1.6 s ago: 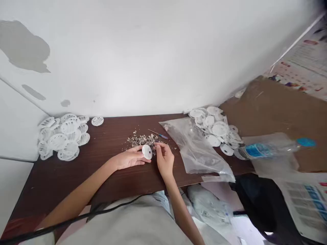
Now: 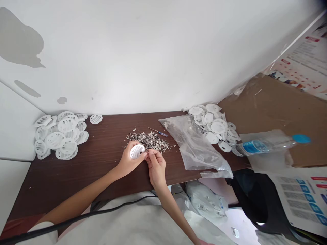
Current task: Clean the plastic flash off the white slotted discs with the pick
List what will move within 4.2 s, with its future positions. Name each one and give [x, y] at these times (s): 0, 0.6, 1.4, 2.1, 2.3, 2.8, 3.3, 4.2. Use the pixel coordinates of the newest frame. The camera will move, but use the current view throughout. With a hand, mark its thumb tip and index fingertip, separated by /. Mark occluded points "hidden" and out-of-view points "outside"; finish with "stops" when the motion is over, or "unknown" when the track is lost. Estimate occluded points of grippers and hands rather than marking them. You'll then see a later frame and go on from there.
white slotted plastic disc: [137, 152] [134, 142] [144, 155] [143, 153] stops
left hand: [145, 153]/[141, 146] [142, 145]/[138, 139] [141, 147]/[147, 149] [140, 147]/[146, 146] stops

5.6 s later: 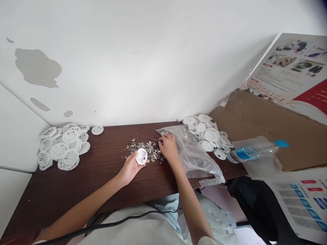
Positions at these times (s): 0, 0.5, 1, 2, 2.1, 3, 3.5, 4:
metal pick with purple-blue handle: [157, 140] [164, 163] [162, 160] [152, 159] [152, 159] [150, 158] stops
left hand: [138, 151]/[144, 152] [137, 151]/[143, 153] [138, 150]/[144, 152] [134, 148]/[140, 151] stops
right hand: [160, 139]/[158, 141] [162, 162]/[162, 161] [166, 161]/[164, 158] [153, 162]/[152, 158] [155, 162]/[154, 158] [153, 162]/[152, 158] stops

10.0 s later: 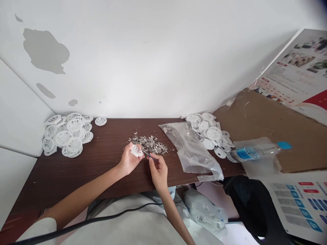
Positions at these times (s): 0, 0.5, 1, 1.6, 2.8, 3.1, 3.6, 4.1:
white slotted plastic disc: [136, 150] [138, 153] [138, 150] [132, 143] [128, 143] stops
metal pick with purple-blue handle: [149, 155] [150, 156] [162, 150] [149, 124] [137, 141] stops
left hand: [133, 142]/[137, 148] [135, 144]/[141, 150] [134, 143]/[138, 146] [128, 140]/[131, 140] [127, 135]/[133, 138] stops
right hand: [151, 158]/[149, 155] [149, 158]/[150, 156] [166, 152]/[165, 149] [150, 124]/[149, 123] [138, 141]/[134, 140] [139, 142]/[135, 141] [139, 142]/[135, 141] [138, 143]/[137, 145]

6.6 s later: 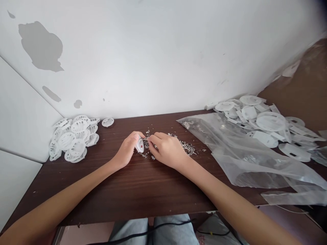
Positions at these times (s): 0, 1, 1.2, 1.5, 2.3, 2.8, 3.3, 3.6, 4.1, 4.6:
left hand: [138, 133]/[144, 138] [131, 128]/[143, 135] [131, 129]/[143, 135] [131, 128]/[142, 135] [133, 129]/[143, 137] [135, 130]/[144, 140] [130, 128]/[141, 141] [131, 130]/[141, 141] stops

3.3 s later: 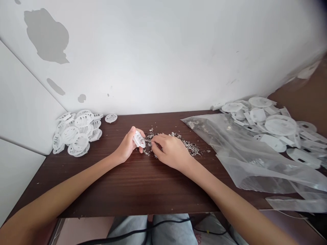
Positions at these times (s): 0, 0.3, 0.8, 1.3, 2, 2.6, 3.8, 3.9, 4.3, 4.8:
white slotted plastic disc: [139, 140] [140, 141] [139, 140] [140, 141] [126, 129] [122, 132] [136, 145] stops
left hand: [134, 125]/[144, 138] [135, 126]/[144, 138] [134, 126]/[144, 138] [136, 127]/[145, 139] [121, 123]/[131, 126] [119, 121]/[126, 133] [131, 130]/[143, 143] [132, 130]/[143, 143] [134, 131]/[145, 142] [134, 131]/[145, 143]

